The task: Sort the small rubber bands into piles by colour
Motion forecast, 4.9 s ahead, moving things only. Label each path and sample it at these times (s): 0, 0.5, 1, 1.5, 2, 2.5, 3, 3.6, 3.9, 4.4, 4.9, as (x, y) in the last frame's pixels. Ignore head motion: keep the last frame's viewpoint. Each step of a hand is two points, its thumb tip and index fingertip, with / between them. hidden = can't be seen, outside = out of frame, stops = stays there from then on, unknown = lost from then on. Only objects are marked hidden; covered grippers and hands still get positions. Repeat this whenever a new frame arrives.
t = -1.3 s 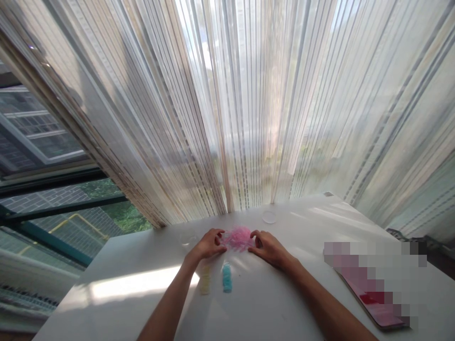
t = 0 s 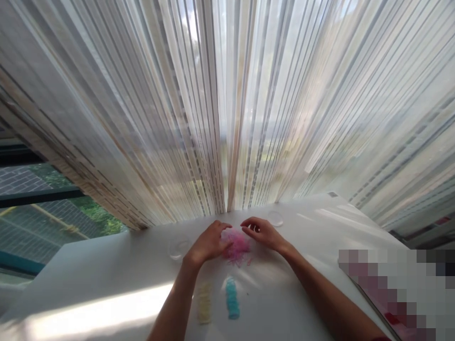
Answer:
left hand: (230, 243)/(232, 228) (231, 239)/(233, 239) (227, 236)/(229, 234) (222, 236)/(225, 237) (222, 237)/(222, 236) (225, 239)/(225, 238) (230, 233)/(230, 234) (229, 235)/(230, 234) (228, 233)/(229, 233) (228, 238)/(230, 238) (229, 246)/(231, 247)
right hand: (243, 229)/(240, 228) (260, 233)/(255, 232) (254, 240)/(250, 240) (261, 237)/(257, 239) (257, 245)/(255, 246) (252, 244)/(252, 249) (255, 240)/(255, 243) (255, 237)/(253, 242) (253, 236)/(253, 242) (247, 236)/(245, 236) (241, 247)/(237, 249)

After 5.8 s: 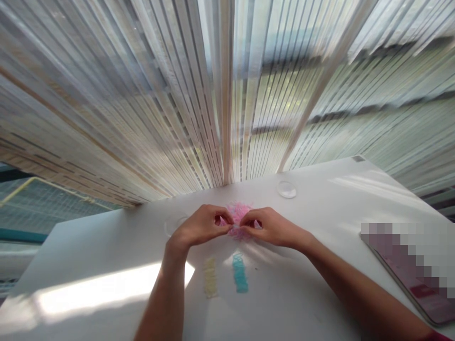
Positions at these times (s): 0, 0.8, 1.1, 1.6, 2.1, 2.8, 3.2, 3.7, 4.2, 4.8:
small blue rubber band: (237, 225) (236, 251) (234, 250) hidden hidden hidden hidden hidden hidden hidden
left hand: (230, 228)/(233, 228) (225, 222)/(228, 223) (222, 215)/(227, 213) (231, 211)/(233, 208) (233, 214)/(234, 214) (238, 217)/(241, 218) (239, 218)/(243, 217) (233, 218)/(239, 217) (228, 246)/(235, 246) (226, 250)/(236, 251)
right hand: (242, 229)/(239, 231) (243, 250)/(248, 259) (241, 248)/(242, 256) (249, 218)/(242, 219) (250, 214)/(245, 215) (245, 216)/(243, 217) (243, 217)/(243, 220) (247, 218)/(244, 220) (250, 216)/(247, 216) (249, 213)/(247, 216)

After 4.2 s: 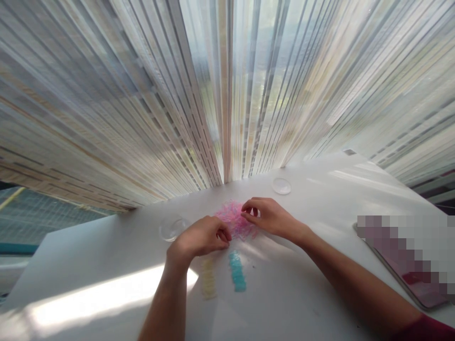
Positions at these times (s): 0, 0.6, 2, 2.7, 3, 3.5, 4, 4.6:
left hand: (224, 246)/(231, 246) (223, 251)/(233, 251) outside outside (265, 339)/outside (276, 340)/outside (219, 225)/(223, 216) (216, 222)/(219, 222)
right hand: (245, 215)/(243, 215) (244, 212)/(242, 215) (240, 257)/(227, 253) (250, 250)/(235, 250) (257, 239)/(246, 242) (268, 232)/(262, 239) (267, 217)/(261, 213) (259, 220)/(255, 218)

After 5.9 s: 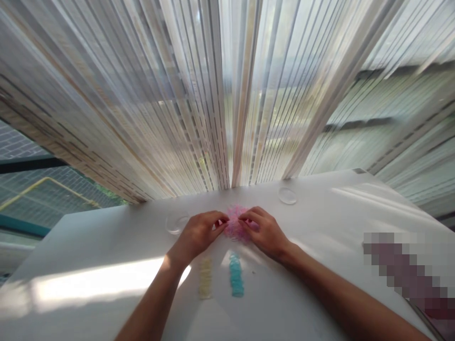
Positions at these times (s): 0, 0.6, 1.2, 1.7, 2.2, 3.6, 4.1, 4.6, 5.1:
small yellow rubber band: hidden hidden hidden hidden hidden (235, 224) (205, 272) (203, 304) (205, 307)
left hand: (227, 225)/(230, 223) (225, 225)/(228, 222) (223, 221)/(227, 216) (221, 217)/(224, 213) (223, 219)/(222, 218) (231, 227)/(235, 223) (195, 281)/(205, 276) (198, 306)/(201, 309) (199, 305)/(198, 306)
right hand: (241, 222)/(238, 223) (242, 225)/(240, 222) (250, 217)/(243, 216) (251, 213)/(246, 214) (250, 216)/(245, 215) (243, 226)/(242, 225) (243, 224)/(241, 223) (243, 224)/(241, 223) (257, 212)/(248, 209)

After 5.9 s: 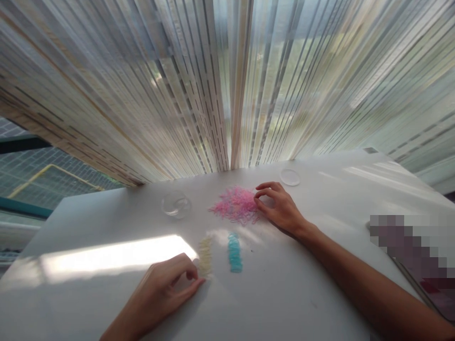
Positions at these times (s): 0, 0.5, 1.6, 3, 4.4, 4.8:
small yellow rubber band: (206, 278) (207, 276) (207, 268) (202, 280) hidden hidden
left hand: (198, 277)/(192, 283) (199, 275)/(193, 280) (202, 268)/(202, 271) (192, 280)/(199, 283) (230, 209)/(231, 207) (230, 208)/(231, 208)
right hand: (257, 200)/(255, 201) (256, 201)/(255, 202) (253, 206)/(252, 208) (256, 201)/(254, 202) (251, 210)/(244, 206) (250, 210)/(245, 206)

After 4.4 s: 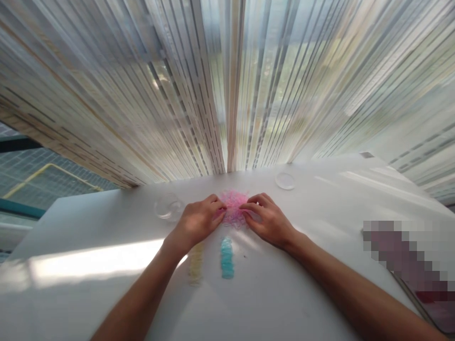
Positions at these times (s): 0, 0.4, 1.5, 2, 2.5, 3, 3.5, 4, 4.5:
small yellow rubber band: hidden hidden hidden (236, 211) (238, 210) (238, 209) (236, 212) (194, 279) (194, 286)
left hand: (224, 213)/(225, 211) (224, 212)/(225, 212) (229, 213)/(231, 211) (229, 212)/(230, 210) (235, 212)/(234, 209) (232, 211)/(233, 207) (231, 215)/(232, 212) (185, 282)/(192, 280) (182, 290)/(187, 289)

